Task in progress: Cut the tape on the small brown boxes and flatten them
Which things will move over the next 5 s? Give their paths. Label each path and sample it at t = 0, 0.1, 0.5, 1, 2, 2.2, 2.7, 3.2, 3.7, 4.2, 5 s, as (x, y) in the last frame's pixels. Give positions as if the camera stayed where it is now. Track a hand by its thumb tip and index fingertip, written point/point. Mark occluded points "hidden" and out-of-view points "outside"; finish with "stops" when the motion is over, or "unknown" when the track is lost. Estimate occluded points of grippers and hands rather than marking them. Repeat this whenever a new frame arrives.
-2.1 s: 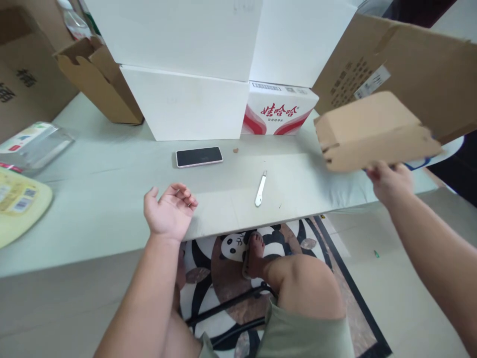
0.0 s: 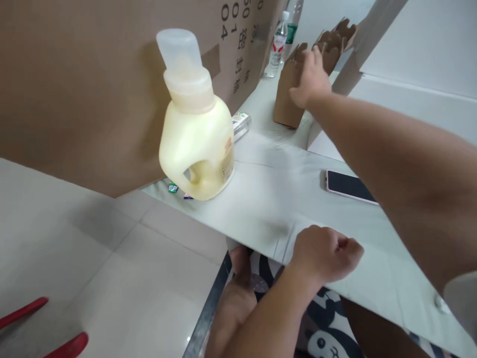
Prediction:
small brown cardboard box: (292, 92) (292, 92) (292, 92) hidden hidden outside outside outside outside (400, 235) outside
left hand: (353, 245)/(332, 259) (347, 242)/(326, 256) (337, 221)/(322, 241) (289, 203)/(306, 199) (362, 226)/(331, 224) (385, 234)/(336, 207) (379, 231)/(339, 188) (358, 235)/(350, 207) (342, 234)/(355, 222) (302, 207)/(304, 192) (343, 221)/(336, 220)

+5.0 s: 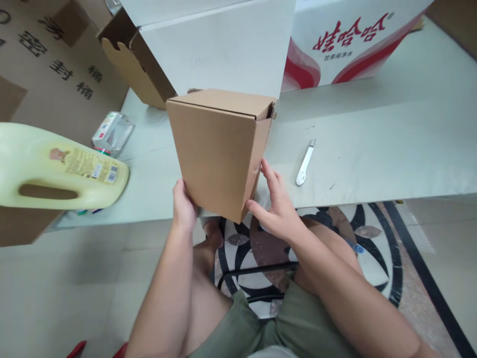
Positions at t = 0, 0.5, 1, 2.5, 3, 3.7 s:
small brown cardboard box: (220, 151) (249, 151) (236, 167) (252, 174) (253, 174) (248, 171)
white utility knife: (305, 164) (305, 164) (305, 164) (303, 203) (296, 204) (286, 197)
left hand: (177, 174)/(197, 173) (219, 183)/(221, 182) (219, 206)/(225, 185) (251, 232)/(262, 204) (247, 229)/(260, 200) (253, 224)/(263, 197)
right hand: (247, 200)/(257, 160) (269, 211)/(270, 173) (263, 207)/(253, 194) (280, 222)/(292, 211) (291, 229)/(278, 212) (271, 201)/(265, 206)

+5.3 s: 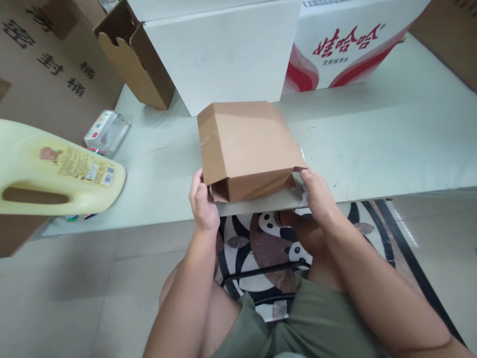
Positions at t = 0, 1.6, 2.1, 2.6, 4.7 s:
small brown cardboard box: (250, 149) (261, 163) (241, 185) (225, 163) (398, 50)
left hand: (195, 183)/(208, 168) (209, 178)/(208, 171) unknown
right hand: (299, 169)/(289, 167) (324, 164)/(319, 172) (313, 166)/(309, 174) (292, 172)/(294, 178) (378, 153)/(378, 144)

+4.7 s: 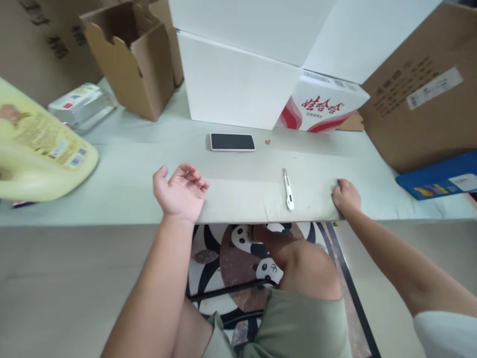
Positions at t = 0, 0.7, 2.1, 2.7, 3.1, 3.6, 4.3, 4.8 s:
small brown cardboard box: (133, 65) (133, 65) (243, 180) (237, 181) (241, 183) (236, 189) (213, 146) (256, 162)
left hand: (163, 161)/(186, 170) (138, 167)/(153, 172) (149, 161)/(172, 149) (176, 154)/(187, 165) (205, 154)/(196, 167) (211, 160)/(207, 152) (171, 160)/(169, 152) (230, 180)/(227, 188)
right hand: (336, 187)/(336, 181) (220, 113)/(216, 114) (280, 202)/(277, 181) (292, 201)/(279, 191) (294, 200)/(314, 186) (301, 208)/(284, 198) (276, 204)/(253, 188) (298, 223)/(293, 193)

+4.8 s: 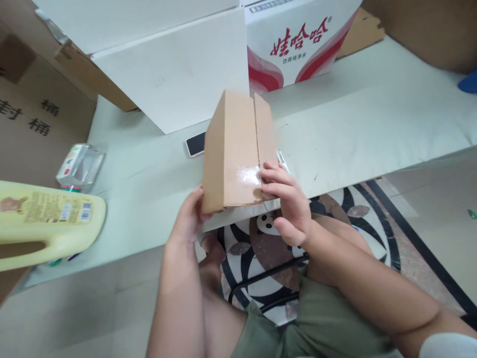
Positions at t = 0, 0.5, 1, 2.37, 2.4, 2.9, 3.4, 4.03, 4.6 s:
small brown cardboard box: (238, 151) (220, 168) (222, 168) (251, 160) (250, 159) (255, 156) (261, 153) (264, 154) (268, 153)
white utility knife: (282, 161) (282, 161) (283, 166) (336, 166) (334, 166) (329, 202) (352, 229) (364, 218) (352, 220)
left hand: (203, 188)/(208, 195) (192, 202)/(206, 177) (198, 202)/(214, 178) (292, 195)/(270, 170) (291, 195)/(270, 170) (288, 197)/(270, 171) (287, 198)/(275, 170) (277, 201)/(277, 171) (278, 199)/(280, 171)
right hand: (274, 222)/(257, 188) (250, 228)/(230, 205) (281, 183)/(280, 164) (342, 206)/(346, 196) (341, 206)/(345, 196) (381, 256)/(364, 250) (473, 357)/(377, 289) outside/(413, 269) outside/(390, 274)

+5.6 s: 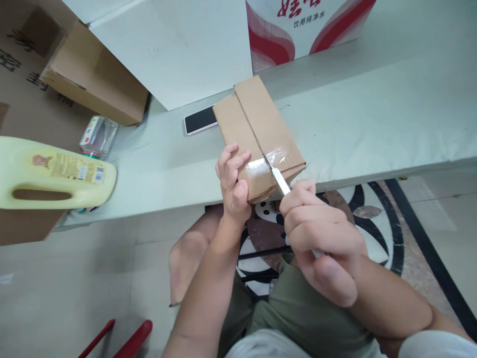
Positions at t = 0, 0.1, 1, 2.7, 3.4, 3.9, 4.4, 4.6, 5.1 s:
small brown cardboard box: (258, 137) (258, 137) (257, 137) (223, 154) (223, 154) (223, 154) (223, 154) (223, 154) (226, 157)
white utility knife: (292, 204) (290, 204) (391, 146) (305, 157) stops
left hand: (242, 184)/(250, 156) (242, 184)/(250, 156) (236, 183)/(245, 155) (271, 245)/(280, 237) unknown
right hand: (316, 259)/(304, 261) (301, 253)/(298, 263) (357, 195)/(342, 208) outside/(176, 327) (214, 254)/(211, 242) (208, 270)/(212, 262) (203, 307)/(195, 299) (206, 254)/(197, 258) (271, 198)/(276, 206)

